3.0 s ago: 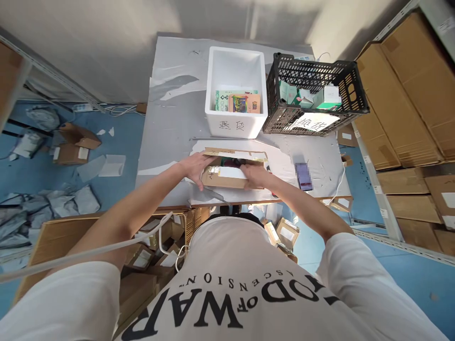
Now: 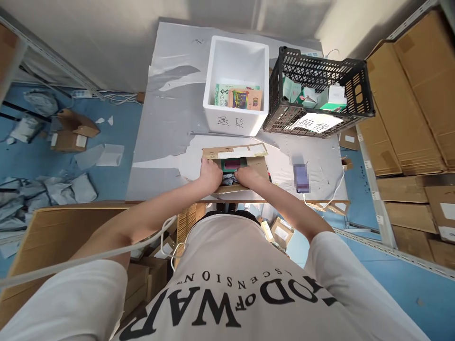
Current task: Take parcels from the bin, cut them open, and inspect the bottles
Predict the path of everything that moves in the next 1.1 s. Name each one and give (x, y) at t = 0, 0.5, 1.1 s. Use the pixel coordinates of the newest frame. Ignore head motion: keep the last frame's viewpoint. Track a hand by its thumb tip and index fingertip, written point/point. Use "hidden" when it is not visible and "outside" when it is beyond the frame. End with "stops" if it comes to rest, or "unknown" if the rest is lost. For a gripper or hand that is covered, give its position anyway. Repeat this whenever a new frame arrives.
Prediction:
left hand: (224, 175)/(219, 173) (233, 181)/(227, 178) (219, 184)/(218, 146)
right hand: (242, 178)/(239, 179) (239, 177)/(238, 179) (255, 184)/(255, 147)

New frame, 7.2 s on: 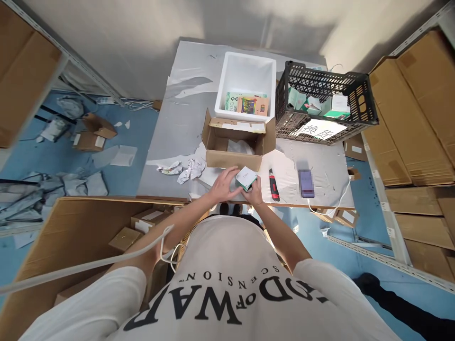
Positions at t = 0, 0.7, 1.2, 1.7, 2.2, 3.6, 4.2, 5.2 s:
light blue bottle: hidden hidden hidden hidden hidden (265, 144) (261, 157) (263, 161)
left hand: (240, 187)/(240, 170) (241, 185)/(245, 177) (247, 193)/(241, 171) (247, 194)/(245, 173) (251, 196)/(253, 175) (225, 162)/(249, 168) (242, 187)/(246, 176) (246, 189)/(250, 182)
right hand: (242, 188)/(246, 177) (249, 185)/(244, 184) (250, 186)/(243, 175) (250, 187)/(242, 179) (258, 190)/(250, 183) (287, 124)/(286, 108) (263, 141)/(265, 119) (285, 135)/(269, 126)

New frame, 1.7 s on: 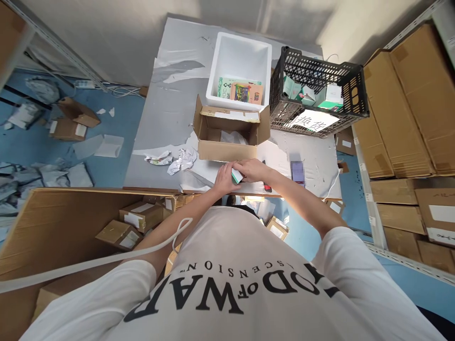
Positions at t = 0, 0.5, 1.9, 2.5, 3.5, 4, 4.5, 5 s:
green and white product box: (237, 175) (243, 176) (229, 164) stops
light blue bottle: hidden hidden (257, 131) (253, 146) (255, 149) (247, 145) (258, 149) (255, 151)
left hand: (239, 185)/(238, 163) (243, 186)/(245, 165) (216, 150)/(240, 157) (233, 176)/(238, 166) (237, 178)/(242, 171) (241, 181)/(231, 168) (230, 170)/(245, 175) (238, 182)/(239, 171)
right hand: (243, 178)/(234, 170) (250, 181)/(242, 173) (279, 109)/(280, 92) (255, 128)/(258, 105) (278, 121)/(262, 112) (279, 120)/(263, 112) (279, 124)/(268, 116) (284, 130)/(267, 112)

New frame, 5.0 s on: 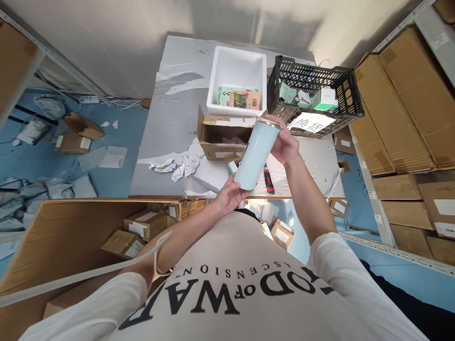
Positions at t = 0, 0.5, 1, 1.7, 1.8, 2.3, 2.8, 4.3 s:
green and white product box: (233, 169) (233, 169) (236, 172) (234, 179) (234, 178) (236, 179) (237, 178) (337, 61)
light blue bottle: (257, 153) (253, 156) (266, 151) (243, 171) (241, 172) (240, 178) (239, 179) hidden
left hand: (242, 184)/(242, 174) (248, 189)/(231, 174) (242, 186)/(225, 161) (243, 188)/(235, 170) (241, 188)/(235, 170) (242, 189)/(237, 172) (243, 190)/(236, 171) (228, 189)/(223, 167)
right hand: (282, 132)/(266, 116) (271, 136)/(269, 127) (288, 144)/(291, 131) (253, 175)/(249, 161) (253, 177)/(246, 159) (243, 185)/(235, 174) (237, 196)/(234, 178) (348, 69)/(365, 56)

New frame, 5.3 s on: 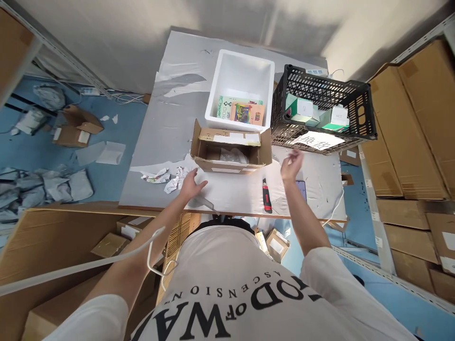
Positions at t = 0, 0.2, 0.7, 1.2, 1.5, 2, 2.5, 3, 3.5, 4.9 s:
brown cardboard parcel: (230, 151) (230, 152) (231, 182) (231, 183) (231, 182) (233, 181) (234, 182) (231, 183) stops
red and black utility knife: (267, 196) (267, 196) (267, 196) (267, 196) (267, 196) (267, 196) (267, 196) (272, 206) (254, 178) hidden
left hand: (208, 183)/(200, 170) (208, 176)/(203, 165) (204, 181)/(204, 183) (197, 194)/(198, 186) (206, 212)/(205, 203) (201, 173)/(195, 186) (209, 172)/(202, 184) (215, 190)/(212, 184) (222, 205)/(222, 192) (222, 204)/(223, 191)
right hand: (277, 158)/(279, 151) (250, 175)/(254, 169) (259, 186)/(259, 190) (264, 197)/(262, 193) (252, 212)/(253, 202) (263, 181)/(264, 186) (262, 181)/(263, 189) (268, 195)/(275, 196) (256, 187)/(251, 173) unknown

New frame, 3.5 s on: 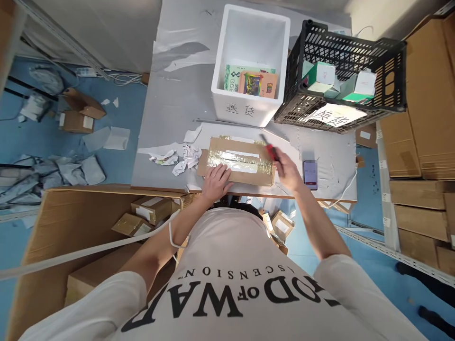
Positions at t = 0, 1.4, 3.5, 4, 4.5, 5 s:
brown cardboard parcel: (240, 161) (240, 161) (251, 182) (314, 270) hidden hidden
crumpled packing paper: (176, 159) (176, 159) (201, 167) (281, 226) hidden hidden
red and black utility knife: (271, 151) hidden hidden (287, 180) stops
left hand: (232, 184)/(232, 171) (232, 183)/(233, 171) (212, 175)/(212, 170) (283, 242)/(278, 239) (269, 225)/(269, 211) (234, 183)/(233, 174)

